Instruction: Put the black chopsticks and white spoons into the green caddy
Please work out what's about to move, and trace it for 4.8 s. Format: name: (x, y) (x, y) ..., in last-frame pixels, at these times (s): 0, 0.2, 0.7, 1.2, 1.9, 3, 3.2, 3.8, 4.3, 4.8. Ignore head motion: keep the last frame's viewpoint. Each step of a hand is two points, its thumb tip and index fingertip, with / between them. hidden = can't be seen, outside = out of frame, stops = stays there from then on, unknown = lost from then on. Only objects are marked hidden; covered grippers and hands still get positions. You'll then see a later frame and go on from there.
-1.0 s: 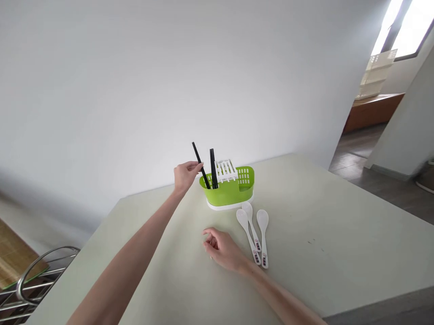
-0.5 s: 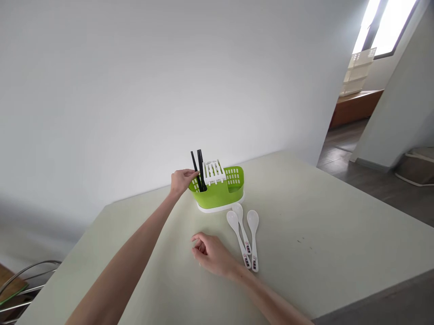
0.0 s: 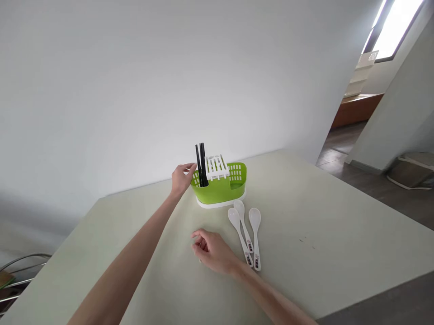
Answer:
white plastic spoon: (256, 237) (256, 237) (256, 237) (265, 235) (227, 198) (199, 175) (202, 173) stops
white plastic spoon: (244, 225) (244, 225) (244, 225) (244, 225) (244, 225) (244, 225) (244, 225) (244, 225) (248, 226) (209, 188)
left hand: (197, 164)/(196, 166) (176, 176)/(180, 178) (189, 210)/(195, 221) (189, 213)/(196, 224) (192, 217)/(198, 228) (193, 222)/(200, 236) stops
right hand: (194, 247)/(189, 241) (195, 248)/(190, 243) (201, 254)/(195, 251) (253, 213)/(259, 213) (218, 178)/(224, 181) (185, 179)/(185, 176) (184, 180)/(182, 170) (244, 213)/(240, 210) (241, 207)/(244, 214) (210, 172)/(221, 176)

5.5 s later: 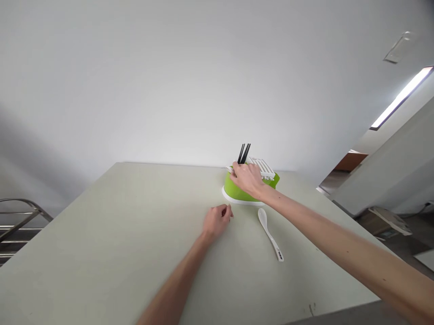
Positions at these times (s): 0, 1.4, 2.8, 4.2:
white plastic spoon: (270, 234) (270, 234) (270, 234) (244, 169)
right hand: (235, 171)/(236, 170) (234, 164)/(228, 160) (261, 205)/(265, 206) (246, 171)/(239, 164)

